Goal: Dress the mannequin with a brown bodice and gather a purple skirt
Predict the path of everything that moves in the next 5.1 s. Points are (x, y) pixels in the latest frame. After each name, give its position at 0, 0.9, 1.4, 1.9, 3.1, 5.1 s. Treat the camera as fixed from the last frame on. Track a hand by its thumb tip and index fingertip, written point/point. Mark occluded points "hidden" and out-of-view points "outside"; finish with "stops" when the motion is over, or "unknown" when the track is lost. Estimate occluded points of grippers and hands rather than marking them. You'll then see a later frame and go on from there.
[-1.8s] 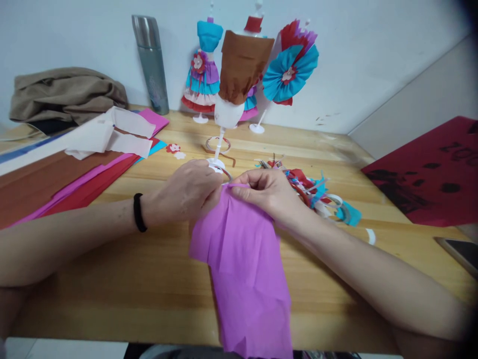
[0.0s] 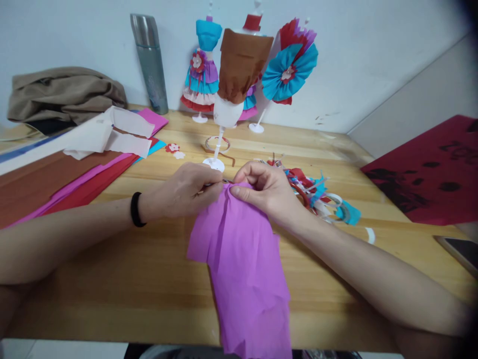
thin white tape strip: (226, 181) (226, 175) (223, 172) (226, 175) (228, 181) (230, 172)
left hand: (219, 184)/(202, 194) (212, 181)/(200, 192) (212, 181)/(202, 195) (214, 185)/(202, 198) (220, 187)/(207, 203) (227, 163)/(211, 186)
right hand: (225, 190)/(237, 188) (226, 187)/(235, 183) (225, 191)/(230, 192) (228, 191)/(231, 191) (224, 194)/(227, 187) (231, 183)/(233, 181)

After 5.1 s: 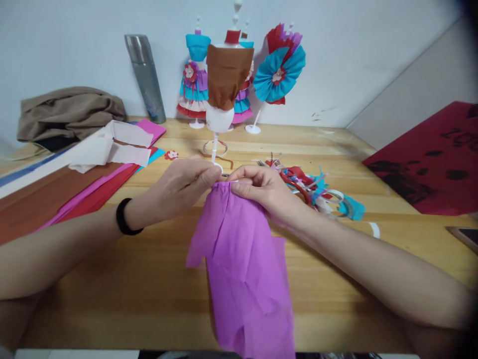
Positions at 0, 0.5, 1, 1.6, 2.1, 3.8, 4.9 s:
purple crepe paper sheet: (242, 257) (244, 267) (242, 271) (239, 259) (239, 250) (231, 243) (237, 247)
left hand: (221, 169)/(208, 192) (229, 186)/(203, 199) (228, 196)/(201, 205) (220, 180)/(198, 196) (214, 182)/(196, 195) (212, 182)/(193, 188) (210, 181)/(193, 191)
right hand: (226, 187)/(229, 185) (221, 200)/(221, 197) (219, 201)/(221, 200) (231, 179)/(230, 195) (226, 182)/(224, 193) (225, 181)/(228, 196) (227, 180)/(225, 193)

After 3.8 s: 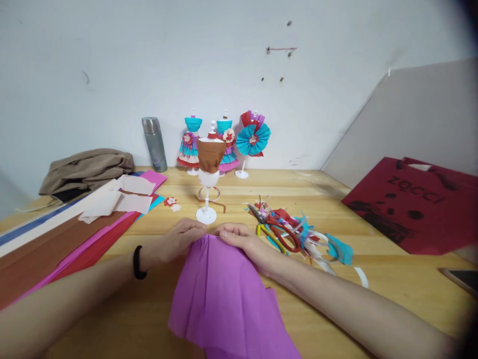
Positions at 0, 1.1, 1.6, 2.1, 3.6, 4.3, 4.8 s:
purple crepe paper sheet: (224, 296) (229, 300) (224, 288) (221, 278) (232, 275) (229, 268) (243, 269)
left hand: (206, 230)/(190, 237) (204, 230)/(190, 239) (199, 231)/(190, 244) (203, 235)/(187, 242) (200, 220)/(193, 235) (211, 212)/(192, 224) (212, 223)/(205, 238)
right hand: (216, 232)/(220, 244) (217, 231)/(218, 241) (217, 231)/(215, 243) (218, 230)/(212, 240) (223, 206)/(228, 218) (222, 219)/(235, 229) (223, 228)/(228, 230)

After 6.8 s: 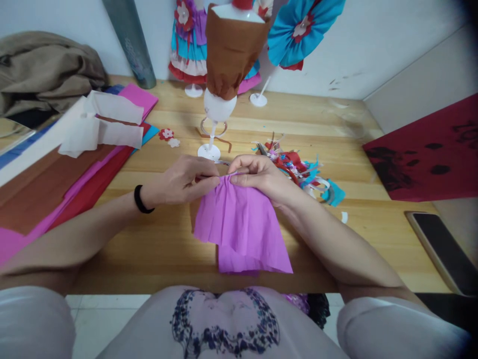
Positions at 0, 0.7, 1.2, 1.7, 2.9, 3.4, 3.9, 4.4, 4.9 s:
purple crepe paper sheet: (242, 223) (233, 225) (232, 216) (231, 219) (232, 221) (227, 220) (228, 214) stops
left hand: (219, 178)/(201, 189) (220, 178)/(204, 189) (217, 171)/(204, 183) (221, 173)/(208, 185) (225, 180)/(207, 189) (222, 176)/(206, 187) (218, 170)/(205, 181) (219, 173)/(205, 184) (221, 173)/(213, 182)
right hand: (227, 181)/(230, 177) (217, 186)/(223, 181) (221, 174)/(238, 178) (224, 180)/(230, 183) (225, 180)/(229, 182) (218, 181)/(222, 177) (220, 181)/(220, 166) (221, 178)/(234, 181) (225, 179)/(229, 184)

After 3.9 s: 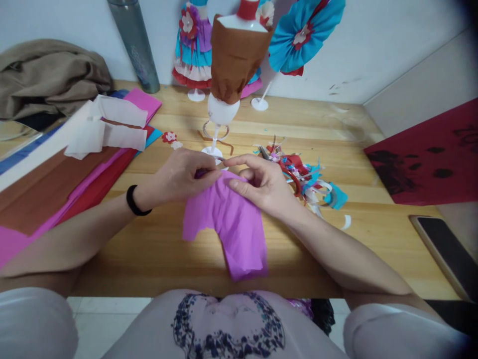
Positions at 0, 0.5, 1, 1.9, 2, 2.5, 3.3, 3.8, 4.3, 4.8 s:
purple crepe paper sheet: (232, 216) (231, 217) (231, 217) (233, 220) (232, 221) (230, 222) (221, 233) (230, 213) (233, 214) (234, 215)
thin white tape strip: (224, 166) (229, 166) (229, 166) (232, 173) (230, 178) (229, 178) (227, 169) (226, 164) (228, 165) (231, 168)
left hand: (221, 172)/(208, 183) (222, 175)/(208, 186) (224, 175)/(217, 184) (229, 183)/(217, 191) (229, 185)/(216, 192) (234, 178)/(199, 185) (227, 169)/(200, 183) (221, 171)/(203, 183) (229, 178)/(215, 185) (229, 182)/(217, 187)
right hand: (224, 183)/(224, 168) (225, 180)/(237, 184) (229, 181)/(233, 186) (228, 181)/(232, 172) (227, 182)/(229, 179) (222, 188)/(227, 187) (232, 175)/(225, 174) (230, 174)/(236, 167) (229, 184)/(231, 186) (225, 182)/(240, 179)

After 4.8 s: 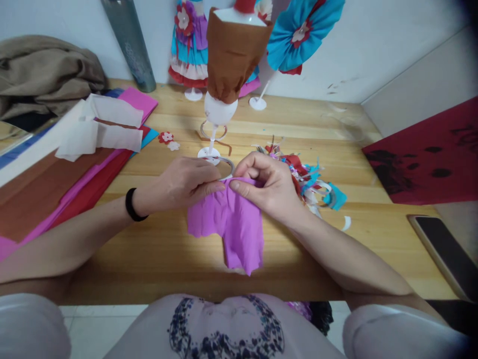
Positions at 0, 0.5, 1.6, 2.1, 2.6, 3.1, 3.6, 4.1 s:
purple crepe paper sheet: (232, 218) (231, 222) (221, 223) (228, 222) stops
thin white tape strip: (229, 170) (229, 182) (219, 172) (225, 175) (225, 175) (226, 178) (226, 172) (225, 173)
left hand: (227, 184)/(214, 189) (228, 191)/(208, 199) (210, 167)/(188, 178) (217, 176)/(196, 188) (220, 176)/(197, 189) stops
right hand: (223, 184)/(238, 181) (224, 189)/(230, 183) (231, 174)/(236, 178) (226, 186)/(230, 186) (224, 187)/(233, 186) (224, 185)/(239, 184) (228, 178)/(241, 181) (225, 187)/(233, 188)

